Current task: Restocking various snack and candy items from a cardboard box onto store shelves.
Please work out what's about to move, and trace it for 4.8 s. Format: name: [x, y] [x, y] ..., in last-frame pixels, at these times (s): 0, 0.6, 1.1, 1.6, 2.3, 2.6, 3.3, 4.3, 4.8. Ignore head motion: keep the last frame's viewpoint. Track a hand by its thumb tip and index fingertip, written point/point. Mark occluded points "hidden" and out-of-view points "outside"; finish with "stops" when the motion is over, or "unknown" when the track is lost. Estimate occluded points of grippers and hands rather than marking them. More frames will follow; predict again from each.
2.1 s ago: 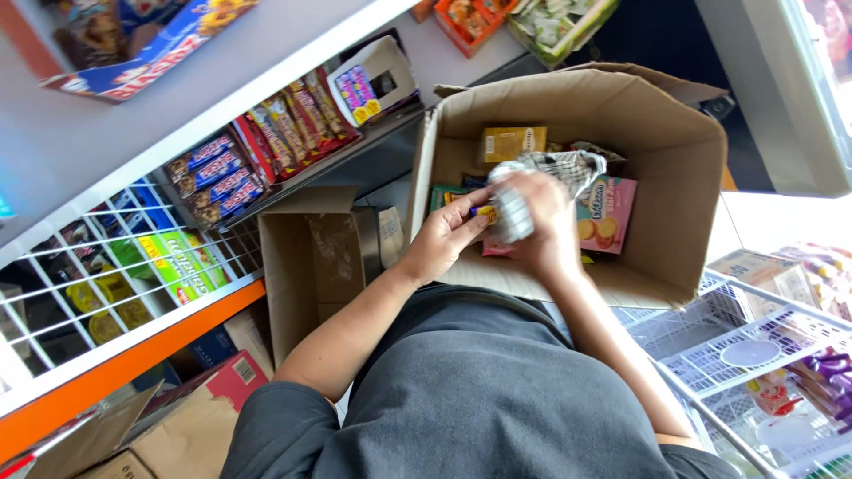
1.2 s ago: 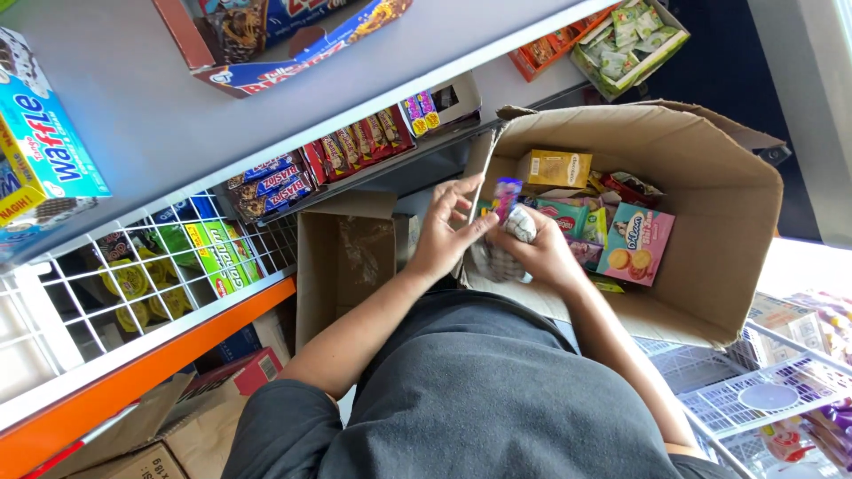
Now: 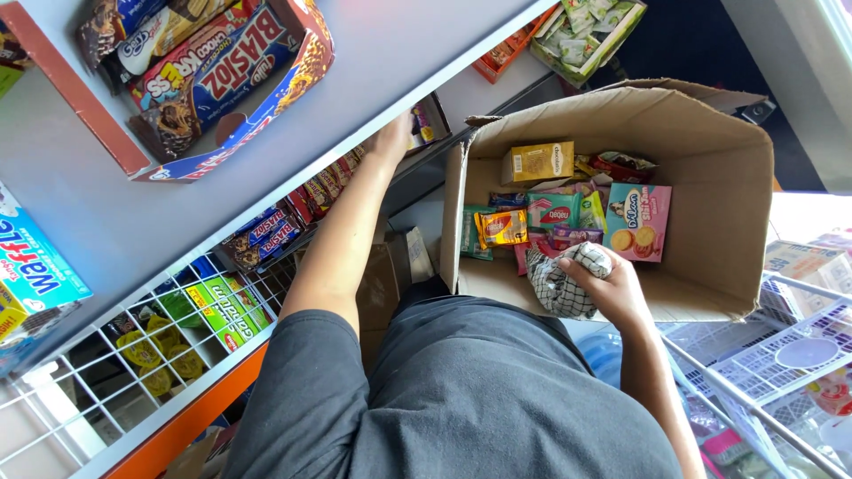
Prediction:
checkered cloth: [566, 278] [568, 280] [571, 279] [573, 280] [571, 283] [573, 280] [666, 275] [646, 235] [646, 235]
small white display box of purple candy bars: [426, 125] [413, 130] [398, 153] [393, 154] [404, 154] [399, 150] [384, 126] [412, 101] [412, 101]
orange snack packet: [502, 228] [502, 228] [502, 228] [502, 228] [502, 228] [502, 228] [502, 228] [533, 201] [530, 223]
left hand: [407, 103]/[408, 98] [360, 123]/[360, 122] [347, 157]/[345, 153] [352, 141]/[354, 140] [410, 122]/[382, 113] [396, 130]/[373, 122] [394, 142]/[333, 117] [516, 208]/[508, 180] [531, 227]/[530, 209]
right hand: [561, 264]/[565, 260] [562, 265]/[565, 259] [561, 264]/[565, 260] [562, 267]/[568, 262] [560, 268]/[566, 265] [563, 266]/[567, 261] [674, 249]/[675, 245] [542, 206]/[536, 182] [532, 226]/[523, 221]

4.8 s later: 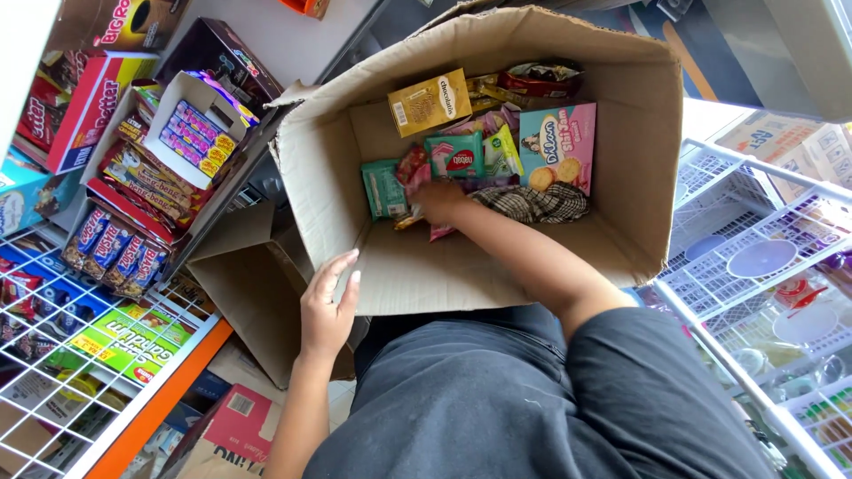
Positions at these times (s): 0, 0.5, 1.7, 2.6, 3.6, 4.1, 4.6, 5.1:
checkered cloth: [535, 204] [507, 196] [453, 245] [453, 245] [338, 340] outside outside outside
small white display box of purple candy bars: [198, 130] [198, 130] [198, 130] [198, 130] [243, 138] [215, 208] [283, 287] [251, 312]
orange snack packet: [410, 217] [374, 215] [374, 215] [374, 215] [374, 215] [374, 215] hidden hidden
pink snack packet: [443, 229] [443, 229] [408, 195] [426, 211] [426, 211] [426, 211] [426, 211] hidden
left hand: [358, 274]/[353, 254] [370, 266]/[369, 247] [377, 265]/[377, 247] [344, 274]/[346, 263] [210, 152]/[205, 148] [173, 237]/[187, 200] [239, 305]/[259, 251] [211, 329]/[233, 264]
right hand: [432, 201]/[424, 194] [489, 171]/[492, 140] [391, 258]/[375, 222] [480, 197]/[466, 190] [438, 238]/[443, 208] [429, 311]/[434, 261] [268, 355]/[218, 347] [310, 375]/[313, 322]

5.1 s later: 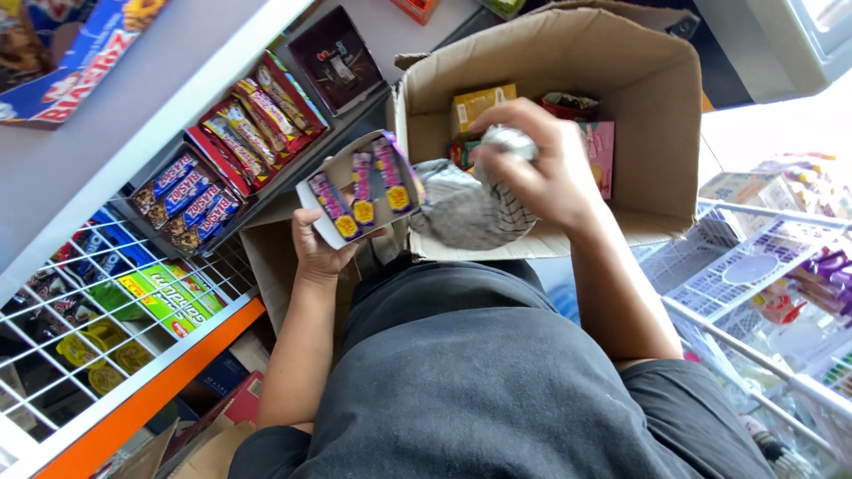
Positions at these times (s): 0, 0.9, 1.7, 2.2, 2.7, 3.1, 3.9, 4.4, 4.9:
checkered cloth: [477, 200] [328, 314] [212, 314] [349, 246] [364, 245] [388, 223] [423, 221] [662, 127] [611, 49]
small white display box of purple candy bars: [359, 190] [328, 196] outside outside outside outside outside outside hidden
Blastoz display box: [67, 53] [67, 53] [67, 53] [67, 53] [67, 53] [67, 53] outside outside hidden
left hand: [312, 210]/[334, 163] [293, 234]/[263, 172] outside [0, 148]/[25, 159] [77, 129]/[3, 91] [46, 92]/[46, 89] [69, 59]/[46, 48] [164, 113]/[142, 99] [455, 147]/[456, 126]
right hand: [479, 158]/[471, 133] [392, 189]/[385, 157] [293, 177]/[261, 138] [391, 115]/[379, 91] [409, 112]/[398, 86] [442, 96]/[431, 71] [489, 94]/[483, 66] [730, 71]/[735, 61] [564, 65]/[567, 52]

